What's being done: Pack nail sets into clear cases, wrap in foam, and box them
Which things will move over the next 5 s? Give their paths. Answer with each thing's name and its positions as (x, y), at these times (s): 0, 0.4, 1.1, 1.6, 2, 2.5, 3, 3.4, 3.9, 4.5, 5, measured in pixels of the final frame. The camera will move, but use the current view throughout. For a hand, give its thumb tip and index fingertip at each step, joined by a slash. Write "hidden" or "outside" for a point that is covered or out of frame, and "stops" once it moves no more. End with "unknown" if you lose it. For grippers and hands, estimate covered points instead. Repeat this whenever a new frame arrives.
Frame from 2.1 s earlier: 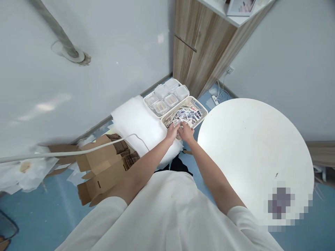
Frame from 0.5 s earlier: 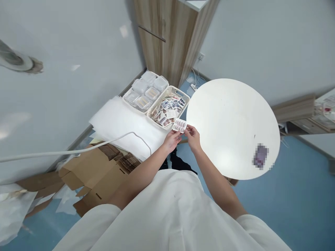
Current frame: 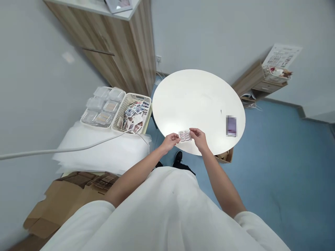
white card of press-on nails: (185, 135) (201, 127) (192, 126) (173, 125) (166, 124) (166, 121) (163, 114) stops
left hand: (182, 141)/(180, 140) (195, 133)/(193, 130) (191, 134)/(186, 122) (171, 130)/(172, 119) (165, 129)/(164, 121) (162, 133)/(164, 127) (161, 125)/(161, 119) (162, 125)/(161, 118) (162, 126)/(162, 118) (166, 144)/(162, 136) (149, 155)/(145, 150)
right hand: (191, 133)/(190, 131) (207, 126)/(205, 126) (199, 128)/(198, 124) (177, 132)/(177, 122) (170, 131)/(171, 121) (167, 135)/(169, 127) (163, 126)/(164, 120) (164, 125)/(165, 119) (165, 125)/(166, 118) (176, 141)/(173, 131) (161, 151)/(157, 146)

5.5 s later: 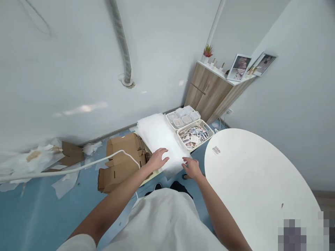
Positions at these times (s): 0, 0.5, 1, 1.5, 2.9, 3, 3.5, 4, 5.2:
clear hinged plastic case: (178, 123) (178, 123) (177, 123) (179, 122) (243, 194) (246, 196) (258, 203) (257, 198) (259, 203)
left hand: (168, 157)/(169, 151) (173, 139)/(172, 136) (179, 127)/(174, 123) (179, 127)/(175, 123) (239, 184)/(239, 183) (242, 184)/(242, 183) (257, 196)/(252, 195) (256, 190)/(253, 192) (253, 211)/(257, 193)
right hand: (183, 162)/(182, 158) (185, 138)/(183, 136) (179, 129)/(179, 125) (181, 130)/(179, 127) (250, 204)/(246, 200) (254, 207)/(250, 203) (257, 211)/(257, 208) (267, 212)/(268, 207) (267, 214)/(264, 209)

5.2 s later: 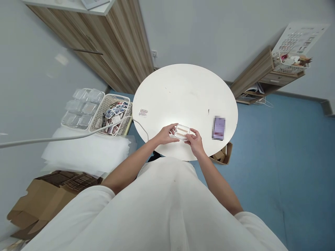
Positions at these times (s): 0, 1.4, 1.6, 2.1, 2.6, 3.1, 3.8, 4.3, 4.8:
clear hinged plastic case: (182, 132) (185, 137) (184, 139) (185, 138) (182, 141) (181, 138) (178, 139) (179, 139) (180, 132)
left hand: (179, 142)/(179, 125) (182, 148)/(181, 130) (181, 148)/(181, 131) (181, 147)/(180, 131) (178, 147)/(178, 136) (176, 148)/(175, 138) (173, 146)/(173, 139) (173, 148)/(172, 142) (174, 141)/(176, 135)
right hand: (188, 135)/(190, 130) (187, 148)/(187, 137) (187, 149)/(187, 138) (188, 147)/(188, 137) (188, 138)/(187, 135) (189, 132)/(184, 134) (181, 146)/(184, 140) (183, 148)/(186, 142) (183, 140)/(184, 134)

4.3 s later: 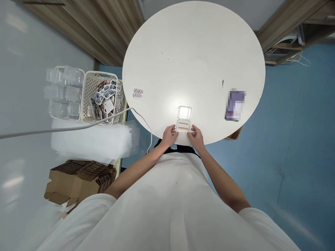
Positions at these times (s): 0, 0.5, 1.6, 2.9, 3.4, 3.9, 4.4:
white card of press-on nails: (138, 93) (138, 93) (138, 93) (137, 94) (157, 104) (184, 110) (186, 110)
clear hinged plastic case: (183, 123) (185, 114) (186, 107) stops
left hand: (177, 133)/(176, 125) (178, 125)/(180, 117) (169, 119)/(168, 113) (140, 102)/(138, 89) (157, 111)/(158, 98) (179, 118)/(181, 106) (180, 119)/(182, 105)
right hand: (189, 133)/(192, 125) (188, 124)/(190, 116) (191, 118)/(195, 110) (147, 102)/(148, 91) (164, 112)/(168, 99) (187, 119)/(189, 107) (188, 119)/(189, 107)

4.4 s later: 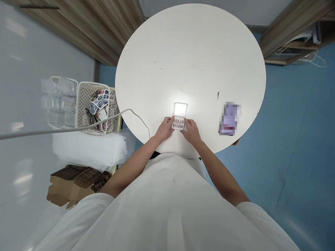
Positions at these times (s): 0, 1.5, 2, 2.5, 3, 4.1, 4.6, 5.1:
white card of press-on nails: (178, 123) (179, 122) (180, 122) (176, 128) (178, 124) (179, 125) (166, 138) (153, 138)
clear hinged plastic case: (179, 119) (180, 118) (180, 118) (176, 123) (179, 120) (180, 121) (168, 135) (155, 135)
left hand: (173, 130)/(175, 116) (176, 124)/(174, 119) (176, 125)/(174, 119) (172, 129)/(171, 122) (175, 127)/(173, 121) (174, 122)/(176, 122) (164, 129)/(168, 129) (147, 130)/(154, 130)
right hand: (181, 130)/(183, 118) (183, 129)/(184, 118) (182, 129)/(185, 117) (179, 132)/(183, 122) (182, 127)/(184, 121) (187, 119)/(186, 115) (183, 128)/(178, 127) (161, 140)/(167, 131)

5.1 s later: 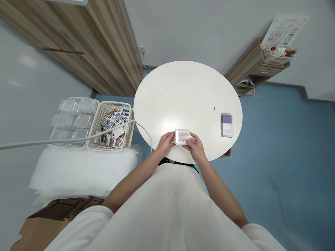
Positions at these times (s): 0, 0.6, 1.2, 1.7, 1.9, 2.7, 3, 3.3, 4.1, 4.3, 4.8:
white card of press-on nails: (183, 137) (188, 140) (197, 143) (190, 140) (178, 136) (148, 122) stops
clear hinged plastic case: (182, 137) (188, 139) (197, 143) (190, 140) (178, 136) (148, 122) stops
left hand: (175, 133)/(177, 135) (184, 144)/(184, 141) (195, 148)/(190, 144) (186, 146)/(182, 140) (175, 143)/(171, 136) (149, 130)/(145, 124) (149, 130)/(144, 122) (149, 130)/(142, 123) (129, 175)/(122, 171) (116, 187)/(104, 185) (118, 187)/(112, 183)
right hand: (188, 140)/(189, 134) (194, 143)/(195, 136) (204, 145)/(202, 138) (196, 141)/(195, 137) (183, 138)/(183, 134) (152, 128)/(155, 122) (151, 129)/(156, 120) (150, 130)/(157, 120) (145, 171)/(143, 161) (131, 181)/(129, 173) (125, 188)/(126, 179)

